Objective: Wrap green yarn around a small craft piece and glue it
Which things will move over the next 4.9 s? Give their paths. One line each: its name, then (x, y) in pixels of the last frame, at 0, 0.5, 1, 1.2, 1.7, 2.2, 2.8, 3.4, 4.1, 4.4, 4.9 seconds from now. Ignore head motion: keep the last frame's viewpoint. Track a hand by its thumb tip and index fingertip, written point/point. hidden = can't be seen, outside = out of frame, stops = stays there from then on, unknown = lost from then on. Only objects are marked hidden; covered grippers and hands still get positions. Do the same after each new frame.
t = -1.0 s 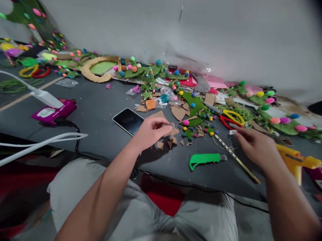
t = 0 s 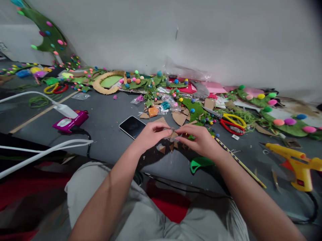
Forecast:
left hand: (175, 131)/(172, 133) (161, 124)/(164, 122) (167, 129)/(166, 126) (166, 128)/(166, 125) (170, 134)/(171, 132) (170, 135)/(174, 133) (168, 130)/(169, 127) (168, 130)/(168, 129) (168, 133)/(167, 132) (166, 131)/(168, 129) (165, 128)/(169, 120)
right hand: (177, 139)/(175, 134) (181, 136)/(178, 132) (180, 136)/(177, 132) (180, 136)/(178, 133) (179, 137)/(176, 134) (179, 137)/(176, 135) (179, 137)/(175, 133) (179, 137)/(174, 134) (180, 138)/(174, 136) (180, 136)/(176, 134) (182, 132)/(178, 130)

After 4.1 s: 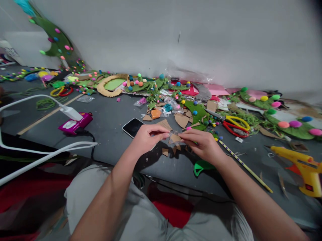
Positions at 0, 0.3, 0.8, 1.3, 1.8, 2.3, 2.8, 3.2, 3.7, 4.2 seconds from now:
black smartphone with white edge: (134, 128) (134, 128) (134, 128) (134, 128) (134, 128) (134, 128) (134, 128) (134, 128) (134, 128) (142, 133)
small clear plastic film: (174, 137) (173, 135) (177, 131) (176, 131) (177, 132) (176, 132) (176, 133) hidden hidden hidden
left hand: (171, 135)/(171, 134) (170, 133)/(172, 131) (168, 130)/(172, 122) (170, 134)/(173, 125) (171, 133)/(173, 125) (170, 132)/(171, 125) (169, 134)/(172, 126) (164, 127)/(164, 119) (137, 118)/(140, 115) (140, 132)/(127, 122)
right hand: (183, 140)/(177, 138) (184, 138)/(179, 135) (185, 134)/(181, 132) (184, 135)/(181, 134) (184, 135)/(181, 133) (184, 135)/(181, 133) (184, 135)/(181, 134) (183, 137)/(180, 136) (183, 136)/(180, 134) (181, 136)/(178, 132)

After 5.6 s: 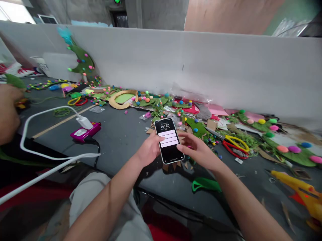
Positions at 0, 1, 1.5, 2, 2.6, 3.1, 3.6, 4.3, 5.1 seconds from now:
black smartphone with white edge: (169, 141) (170, 143) (163, 143) (163, 145) (157, 145) (141, 144) (145, 148) stops
left hand: (167, 139)/(167, 130) (165, 155)/(169, 130) (163, 150)/(164, 132) (164, 151)/(164, 135) (159, 146)/(160, 134) (142, 141)/(138, 139) (132, 141)/(129, 144) (175, 139)/(177, 140) (171, 126)/(171, 128)
right hand: (176, 147)/(176, 137) (176, 154)/(175, 138) (171, 154)/(171, 137) (170, 155)/(168, 140) (166, 154)/(165, 140) (200, 136)/(201, 131) (210, 143)/(209, 146) (193, 149)/(191, 144) (197, 144)/(194, 139)

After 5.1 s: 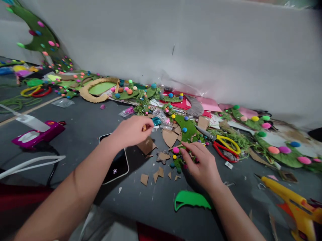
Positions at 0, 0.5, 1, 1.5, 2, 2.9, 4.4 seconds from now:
tangle of green yarn: (142, 106) (142, 106) (142, 106) (142, 106) (142, 106) (142, 106) (182, 148)
left hand: (152, 127)/(153, 129) (160, 109)/(158, 106) (157, 87)/(160, 86) (160, 92)/(163, 92) (137, 85)/(133, 84) (136, 107)/(134, 105) (176, 140)/(179, 140)
right hand: (182, 150)/(180, 144) (187, 148)/(184, 144) (190, 144)/(186, 141) (188, 143)/(184, 144) (190, 147)/(186, 146) (188, 147)/(185, 147) (223, 153)/(218, 156)

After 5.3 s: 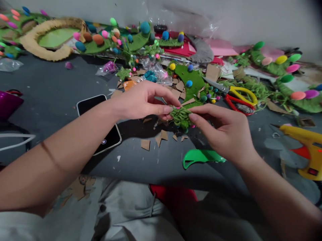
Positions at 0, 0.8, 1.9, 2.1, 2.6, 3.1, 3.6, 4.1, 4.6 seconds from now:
left hand: (173, 112)/(180, 108) (174, 112)/(180, 106) (181, 120)/(183, 111) (180, 121)/(184, 114) (179, 126)/(185, 117) (181, 124)/(186, 118) (180, 125)/(183, 120) (178, 119)/(179, 115) (181, 127)/(184, 118)
right hand: (191, 115)/(186, 112) (190, 115)/(191, 117) (194, 117)/(196, 118) (192, 124)/(191, 117) (212, 97)/(208, 108) (189, 118)/(189, 118) (194, 111)/(195, 114) (262, 90)/(262, 86) (186, 118)/(184, 115)

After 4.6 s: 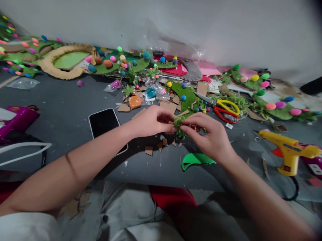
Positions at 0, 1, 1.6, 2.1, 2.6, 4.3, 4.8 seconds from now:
tangle of green yarn: (180, 126) (179, 127) (180, 134) (179, 131) (167, 117) (162, 113) (161, 116)
left hand: (179, 134)/(181, 127) (175, 130)/(179, 127) (181, 128)/(176, 127) (178, 122)/(171, 124) (170, 110)/(162, 114) (165, 107)/(159, 111) (163, 108)/(157, 112)
right hand: (183, 127)/(181, 125) (182, 125)/(179, 119) (199, 109)/(200, 116) (222, 99)/(221, 113) (281, 90)/(283, 100) (213, 122)/(215, 120) (248, 104)/(252, 111)

